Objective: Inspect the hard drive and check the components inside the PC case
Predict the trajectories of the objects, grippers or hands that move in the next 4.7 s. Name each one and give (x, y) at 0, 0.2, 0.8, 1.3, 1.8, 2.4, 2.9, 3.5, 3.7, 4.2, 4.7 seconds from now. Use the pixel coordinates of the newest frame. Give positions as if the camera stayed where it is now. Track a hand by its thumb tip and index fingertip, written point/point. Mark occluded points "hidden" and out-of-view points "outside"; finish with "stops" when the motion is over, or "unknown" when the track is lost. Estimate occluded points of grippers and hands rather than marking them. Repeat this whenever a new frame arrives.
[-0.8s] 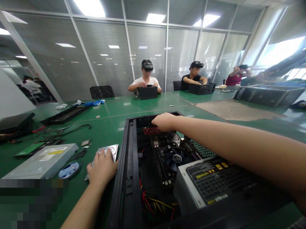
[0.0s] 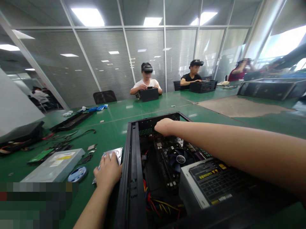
black open PC case: (179, 175) (179, 175) (179, 175) (175, 175) (158, 138) (150, 120) (152, 118) stops
hard drive in antistatic bag: (109, 163) (109, 163) (109, 163) (109, 163) (109, 163) (109, 163) (111, 164) (155, 169) (153, 166) (153, 165) (151, 167)
red graphics card: (160, 135) (162, 135) (157, 141) (157, 141) (157, 141) hidden hidden hidden hidden hidden hidden
left hand: (121, 159)/(114, 154) (121, 159)/(114, 154) (120, 161)/(114, 154) (121, 160)/(115, 155) (123, 160)/(115, 154) (122, 162)/(119, 155) (123, 161)/(111, 158) (152, 186)/(155, 158) (152, 182)/(142, 149) (151, 180)/(142, 147) (140, 157)/(139, 149)
right hand: (165, 136)/(160, 132) (166, 137)/(161, 130) (162, 153)/(165, 143) outside/(195, 175) (161, 147)/(161, 126) (152, 122)/(151, 108) (164, 162)/(158, 149) (164, 181)/(153, 150) (164, 182)/(154, 149) (164, 179)/(155, 145) (164, 172)/(156, 143)

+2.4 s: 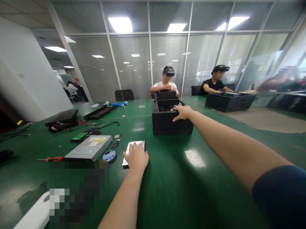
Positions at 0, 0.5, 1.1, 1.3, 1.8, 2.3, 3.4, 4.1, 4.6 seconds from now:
hard drive in antistatic bag: (134, 153) (135, 151) (177, 162) (175, 159) (176, 158) (173, 160) (166, 168) (167, 166) (167, 166)
left hand: (145, 151)/(142, 145) (146, 150)/(135, 146) (174, 176)/(177, 153) (174, 173)/(165, 143) (173, 171)/(165, 141) (164, 149)/(162, 143) (163, 152)/(162, 149) (162, 149)/(160, 148) (160, 145)/(161, 148)
right hand: (174, 120)/(174, 107) (186, 157)/(181, 144) (186, 175)/(176, 145) (186, 175)/(176, 145) (186, 173)/(178, 141) (185, 167)/(179, 139) (181, 188)/(171, 151) (182, 182)/(172, 152) (182, 182)/(171, 153)

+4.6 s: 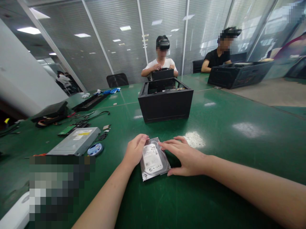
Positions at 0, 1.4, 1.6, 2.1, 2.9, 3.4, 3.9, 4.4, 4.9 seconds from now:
left hand: (146, 136)/(149, 139) (149, 140)/(154, 145) (149, 140)/(153, 144) (153, 144)/(156, 145) (162, 163)/(158, 141) (164, 180)/(161, 140) (163, 179)/(160, 142) (162, 177)/(168, 151) (167, 173)/(175, 169)
right hand: (170, 176)/(159, 145) (170, 177)/(159, 145) (170, 177)/(159, 144) (169, 178)/(158, 146) (170, 175)/(158, 146) (169, 176)/(158, 149) (170, 175)/(158, 153) (170, 157)/(165, 152) (174, 150)/(170, 152)

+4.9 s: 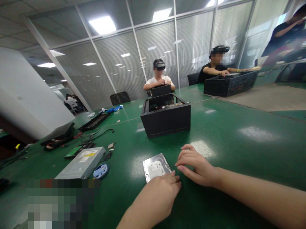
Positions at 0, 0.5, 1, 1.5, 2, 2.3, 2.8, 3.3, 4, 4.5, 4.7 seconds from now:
hard drive in antistatic bag: (159, 174) (162, 175) (162, 174) (161, 176) (161, 176) (162, 177) (177, 187) (134, 156) (127, 151) (121, 151) (121, 151)
left hand: (177, 194)/(185, 188) (174, 205)/(160, 156) (172, 201)/(165, 160) (174, 202)/(175, 172) (176, 199)/(182, 180) (184, 198)/(188, 185) (208, 226)/(207, 210) (142, 166)/(149, 160) (145, 160)/(138, 153) (143, 157)/(135, 153) (140, 155)/(132, 152)
right hand: (180, 167)/(177, 169) (180, 165)/(177, 161) (178, 166)/(175, 163) (178, 166)/(173, 160) (178, 163)/(173, 158) (177, 161)/(173, 157) (178, 157)/(175, 154) (180, 156)/(177, 153) (180, 158)/(176, 154) (180, 159)/(176, 157) (180, 160)/(176, 157)

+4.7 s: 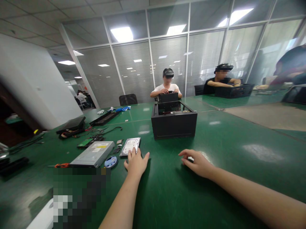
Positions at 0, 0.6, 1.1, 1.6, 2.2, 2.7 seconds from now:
black open PC case: (174, 120) (174, 120) (172, 120) (173, 122) (198, 156) (219, 180)
right hand: (184, 160)/(180, 157) (183, 156)/(180, 151) (173, 121)/(175, 111) (176, 122)/(179, 115) (234, 174)/(222, 159) (202, 135)/(197, 127)

